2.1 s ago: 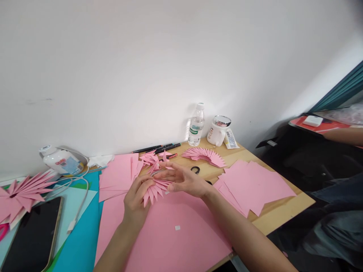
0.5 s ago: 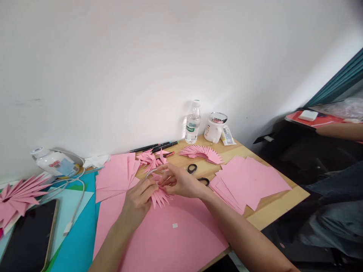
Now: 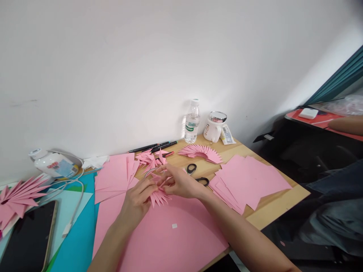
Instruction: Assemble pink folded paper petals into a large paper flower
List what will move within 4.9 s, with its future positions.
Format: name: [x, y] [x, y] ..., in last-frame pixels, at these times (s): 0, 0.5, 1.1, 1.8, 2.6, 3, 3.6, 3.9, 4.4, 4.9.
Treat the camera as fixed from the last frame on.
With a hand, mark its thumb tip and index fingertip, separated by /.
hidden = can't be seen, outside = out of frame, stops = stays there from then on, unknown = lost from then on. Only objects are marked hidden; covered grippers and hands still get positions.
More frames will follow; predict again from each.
pink folded paper petal cluster: [157, 193] [158, 194] [159, 195] [158, 197] [158, 197] [158, 197] [158, 197] [158, 196] [157, 199] [159, 201]
small white tape strip: hidden [164, 177] [164, 184] [161, 188] hidden hidden hidden hidden hidden hidden
left hand: [148, 192]/[162, 190] [152, 193]/[161, 193] [147, 196]/[162, 195] [146, 197]/[161, 194] [146, 198]/[160, 197] [145, 197]/[161, 196] [147, 197]/[160, 196] [146, 199]/[159, 198] [145, 197]/[159, 197] [150, 195]/[162, 194]
right hand: [165, 192]/[157, 175] [163, 175]/[165, 177] [166, 183]/[167, 185] [166, 189]/[166, 191] [168, 185]/[170, 192] [163, 188]/[162, 190] unknown

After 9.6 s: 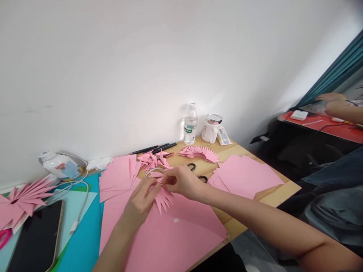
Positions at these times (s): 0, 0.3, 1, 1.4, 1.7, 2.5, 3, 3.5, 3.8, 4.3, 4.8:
pink folded paper petal cluster: [162, 197] [162, 198] [163, 198] [163, 199] [163, 199] [163, 201] [162, 203] [162, 204] stops
left hand: [155, 191]/[167, 186] [156, 192]/[167, 187] [156, 191]/[167, 187] [157, 191]/[168, 186] [157, 192]/[168, 188] [157, 190]/[164, 184] [155, 194]/[160, 187] [155, 192]/[161, 182] [157, 195]/[163, 184] stops

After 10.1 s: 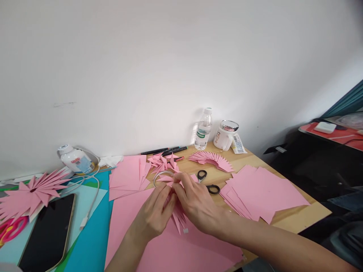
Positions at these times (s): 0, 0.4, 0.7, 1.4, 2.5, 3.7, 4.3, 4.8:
pink folded paper petal cluster: [178, 213] [178, 212] [176, 211] [177, 213] [177, 213] [159, 190] [161, 195] [164, 195]
small white tape strip: hidden hidden hidden [173, 186] hidden [227, 243] stops
left hand: [173, 201]/[182, 196] [172, 201]/[181, 190] [170, 202]/[177, 193] [171, 200]/[181, 191] [171, 200]/[181, 192] [156, 186]/[164, 183] [162, 190]/[168, 188] [165, 191]/[169, 190]
right hand: [183, 191]/[174, 193] [184, 192]/[176, 196] [183, 192]/[179, 195] [181, 191]/[176, 196] [185, 192]/[177, 195] [201, 201]/[200, 203] [173, 191]/[167, 184] [176, 193]/[169, 190]

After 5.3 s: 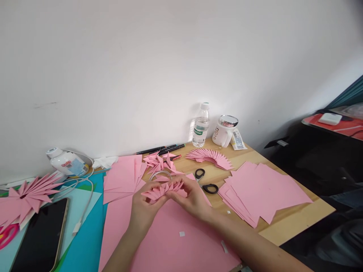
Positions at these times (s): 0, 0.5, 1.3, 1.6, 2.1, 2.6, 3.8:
pink folded paper petal cluster: [163, 190] [159, 183] [157, 187] stops
left hand: [170, 193]/[165, 190] [165, 187]/[163, 188] [165, 190]/[163, 185] stops
right hand: [167, 193]/[169, 190] [170, 192]/[170, 188] [171, 181]/[173, 188] [173, 181]/[174, 187] [171, 183]/[176, 189] [166, 193]/[171, 186] [167, 196]/[169, 189]

